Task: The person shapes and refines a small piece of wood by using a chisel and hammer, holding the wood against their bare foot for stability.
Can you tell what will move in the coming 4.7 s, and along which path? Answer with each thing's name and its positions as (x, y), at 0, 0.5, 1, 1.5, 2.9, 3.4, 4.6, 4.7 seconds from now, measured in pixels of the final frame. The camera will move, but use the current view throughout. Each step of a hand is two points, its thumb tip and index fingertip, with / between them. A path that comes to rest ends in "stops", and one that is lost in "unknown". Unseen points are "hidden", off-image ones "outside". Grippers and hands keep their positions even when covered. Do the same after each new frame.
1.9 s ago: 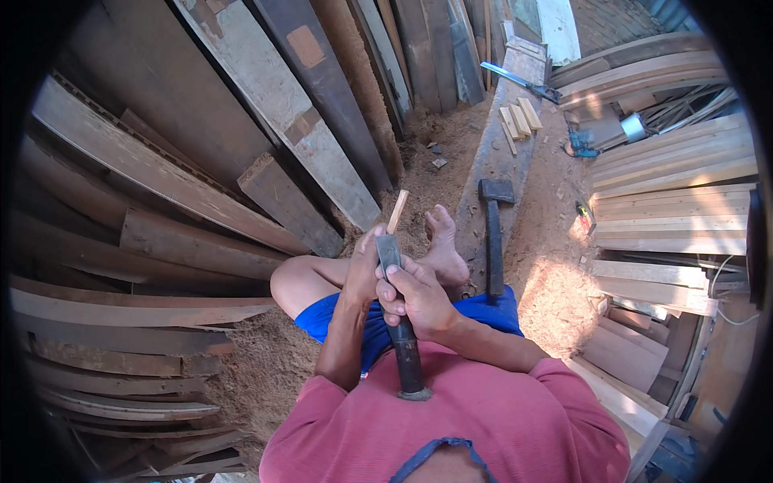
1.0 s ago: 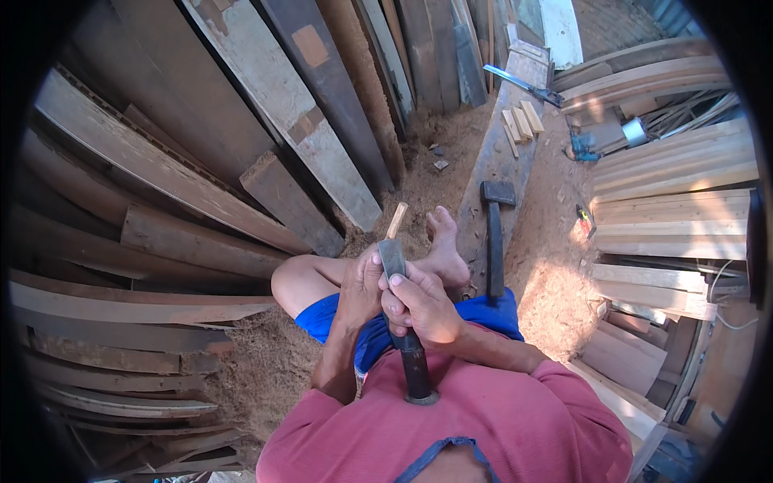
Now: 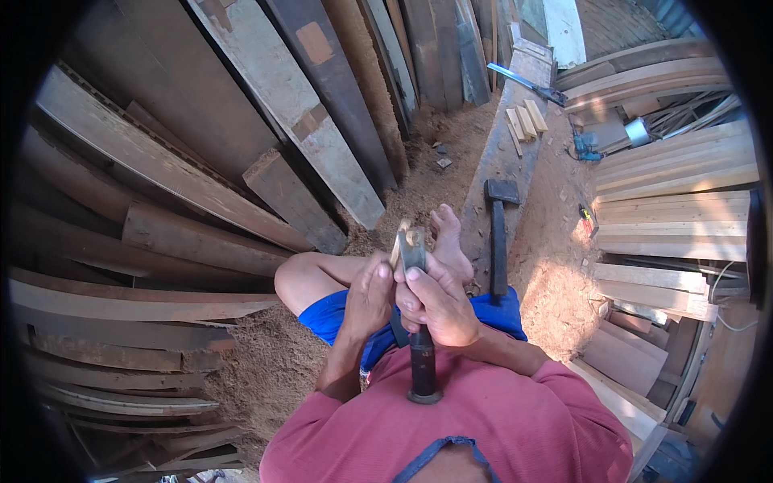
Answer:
metal chisel with dark handle: (418, 316) (413, 310) (498, 310) (463, 254) (482, 308) (411, 327) (403, 323) (404, 328)
thin wooden stick: (399, 244) (391, 213) (388, 294) (423, 256) (398, 286) (407, 212) (405, 203) (406, 210)
left hand: (381, 266)/(395, 278) (374, 233)/(397, 248) (379, 297)/(389, 315) (401, 260)/(426, 276) (377, 283)/(388, 304) (383, 241)/(397, 249) (381, 223)/(397, 240) (382, 229)/(394, 245)
right hand: (417, 270)/(406, 275) (403, 253)/(393, 259) (509, 249)/(498, 258) (440, 223)/(439, 225) (487, 263)/(473, 268) (399, 275)/(391, 282) (395, 264)/(385, 268) (392, 271)/(383, 277)

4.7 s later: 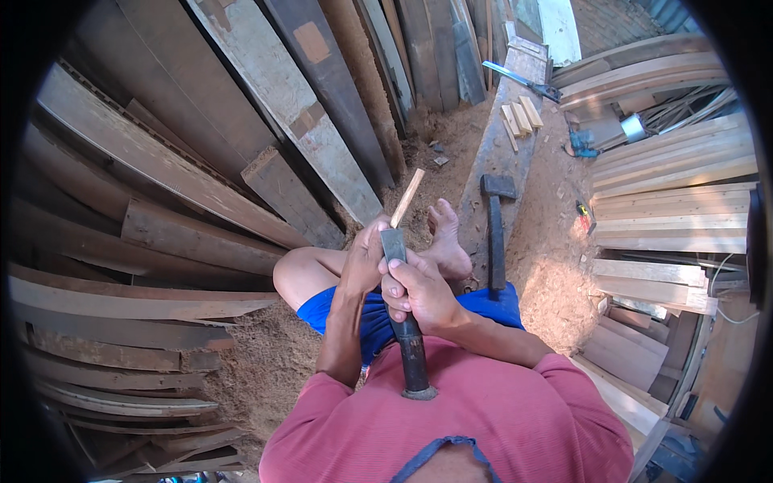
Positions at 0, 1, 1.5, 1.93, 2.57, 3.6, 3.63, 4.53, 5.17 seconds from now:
metal chisel with dark handle: (405, 316) (417, 309) (436, 285) (404, 309) (441, 293) (458, 259) (449, 257) (417, 305) (423, 306)
thin wooden stick: (406, 202) (411, 213) (389, 232) (402, 210) (368, 242) (401, 260) (412, 252) (407, 212) (416, 216)
left hand: (383, 220)/(395, 236) (383, 246)/(394, 255) (371, 249)/(388, 258) (377, 239)/(393, 236) (358, 256)/(375, 268) (385, 267)/(404, 288) (389, 261)/(409, 282) (381, 238)/(406, 247) (386, 242)/(411, 256)
right hand: (392, 259)/(383, 266) (406, 271)/(398, 281) (437, 235)/(426, 242) (391, 262)/(385, 273) (436, 246)/(429, 256) (448, 229)/(438, 220) (437, 227)/(427, 219) (408, 264)/(398, 274) (417, 266)/(405, 275)

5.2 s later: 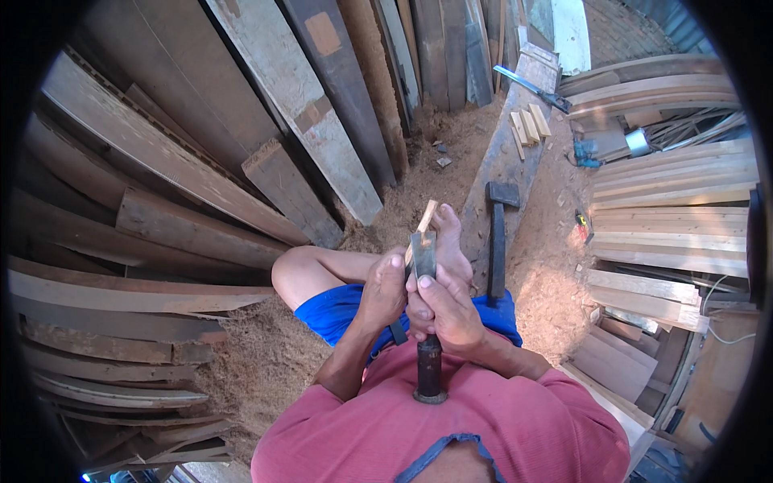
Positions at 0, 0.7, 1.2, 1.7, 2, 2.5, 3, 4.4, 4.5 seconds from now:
metal chisel with dark handle: (428, 318) (425, 318) (431, 301) (508, 314) (452, 285) (424, 317) (456, 271) (429, 318) (432, 316)
thin wooden stick: (424, 223) (416, 222) (403, 206) (398, 310) (400, 223) (409, 227) (419, 255) (419, 228) (424, 225)
left hand: (392, 249)/(416, 263) (400, 245)/(418, 250) (393, 219)/(408, 231) (395, 314)/(398, 329) (390, 234)/(403, 238) (395, 251)/(412, 255) (419, 268)/(417, 270) (402, 253)/(418, 259) (410, 264)/(420, 268)
right hand: (424, 277)/(411, 285) (427, 275)/(417, 284) (430, 245)/(420, 253) (524, 266)/(513, 277) (458, 234)/(445, 241) (414, 278)/(405, 289) (444, 239)/(441, 238) (423, 277)/(410, 288) (438, 275)/(425, 287)

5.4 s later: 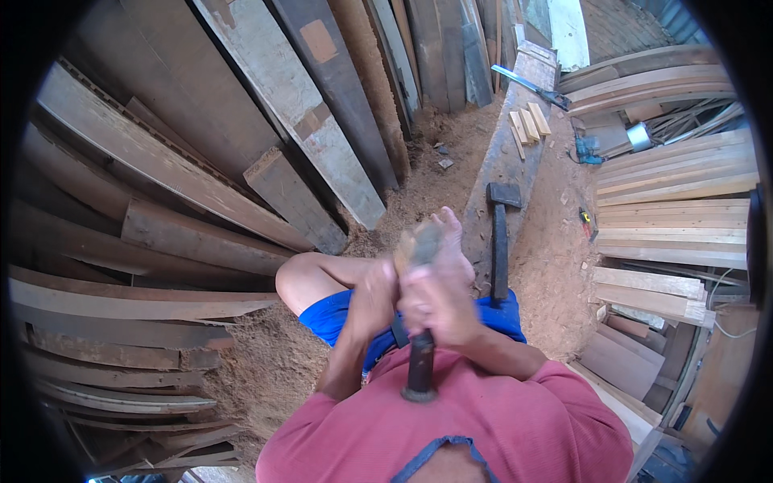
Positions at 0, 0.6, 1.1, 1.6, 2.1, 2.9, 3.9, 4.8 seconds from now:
metal chisel with dark handle: (423, 316) (459, 259) (444, 272) (412, 324) (425, 304) (423, 324) (421, 324) (409, 322)
thin wooden stick: (405, 245) (424, 261) (412, 233) (409, 214) (395, 223) (415, 217) (412, 216) (407, 203)
left hand: (395, 277)/(403, 289) (405, 262)/(426, 275) (396, 245)/(415, 261) (385, 237)/(399, 254) (378, 235)/(401, 249) (395, 252)/(406, 258) (384, 241)/(409, 255) (383, 215)/(402, 232)
right hand: (432, 274)/(424, 285) (437, 232)/(436, 235) (451, 222)/(438, 215) (401, 275)/(394, 281) (422, 249)/(411, 251) (415, 275)/(404, 284) (407, 275)/(397, 284) (401, 271)/(393, 275)

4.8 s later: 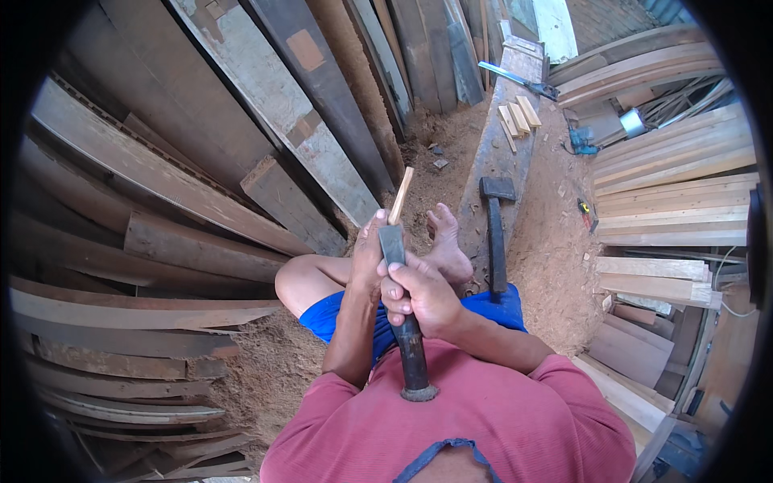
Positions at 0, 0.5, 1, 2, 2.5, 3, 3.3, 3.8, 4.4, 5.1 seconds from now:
metal chisel with dark handle: (405, 314) (454, 299) (449, 261) (415, 307) (474, 298) (406, 317) (476, 292) (453, 256) (405, 317) (455, 276)
thin wooden stick: (400, 199) (423, 293) (419, 259) (399, 213) (389, 295) (397, 216) (397, 298) (417, 256) (400, 208) (397, 261)
left hand: (377, 212)/(396, 228) (396, 289)/(403, 309) (400, 259)/(418, 280) (379, 244)/(394, 259) (376, 303)/(390, 319) (376, 239)/(395, 255) (382, 304)/(391, 328) (397, 263)/(419, 282) (375, 234)/(392, 241) (377, 276)/(398, 294)
right hand: (394, 263)/(386, 268) (444, 260)/(434, 266) (429, 229)/(430, 240) (408, 251)/(401, 257) (479, 245)/(469, 252) (392, 269)/(387, 276) (479, 246)/(467, 253) (429, 224)/(427, 227) (392, 266)/(383, 275) (450, 233)/(440, 233)

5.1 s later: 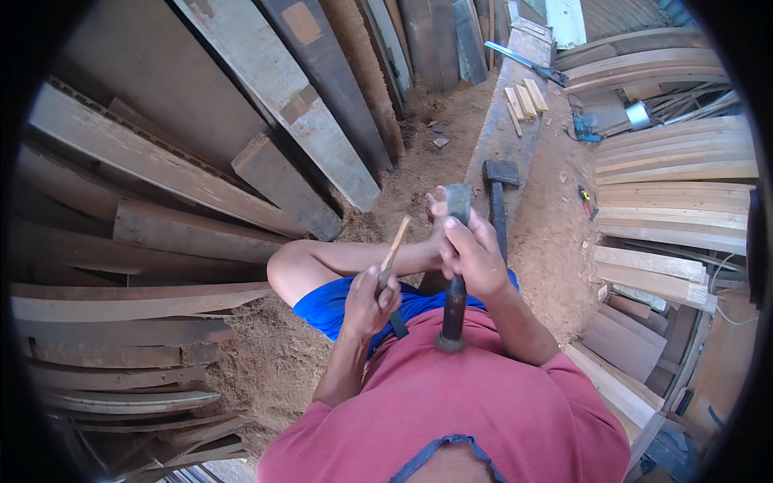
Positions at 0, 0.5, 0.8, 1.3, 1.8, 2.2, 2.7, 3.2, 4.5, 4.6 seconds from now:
metal chisel with dark handle: (457, 269) (436, 262) (406, 310) (444, 279) (410, 315) (419, 311) (447, 265) (417, 291) (492, 287) (487, 280)
thin wooden stick: (394, 250) (403, 213) (396, 200) (390, 239) (400, 207) (408, 209) (407, 248) (392, 210) (404, 294) (398, 292)
left hand: (373, 265)/(395, 284) (389, 226)/(407, 239) (376, 230)/(391, 232) (371, 248)/(395, 264) (374, 230)/(392, 249) (384, 245)/(397, 265) (388, 250)/(413, 269) (376, 220)/(396, 234) (388, 301)/(400, 320) (387, 296)/(404, 318)
right hand: (452, 223)/(441, 222) (443, 204)/(428, 201) (394, 251)/(382, 259) (448, 222)/(438, 226) (396, 262)/(386, 273) (414, 262)/(402, 270) (431, 221)/(424, 220) (417, 227)/(405, 230) (502, 225)/(486, 233) (500, 220)/(484, 226)

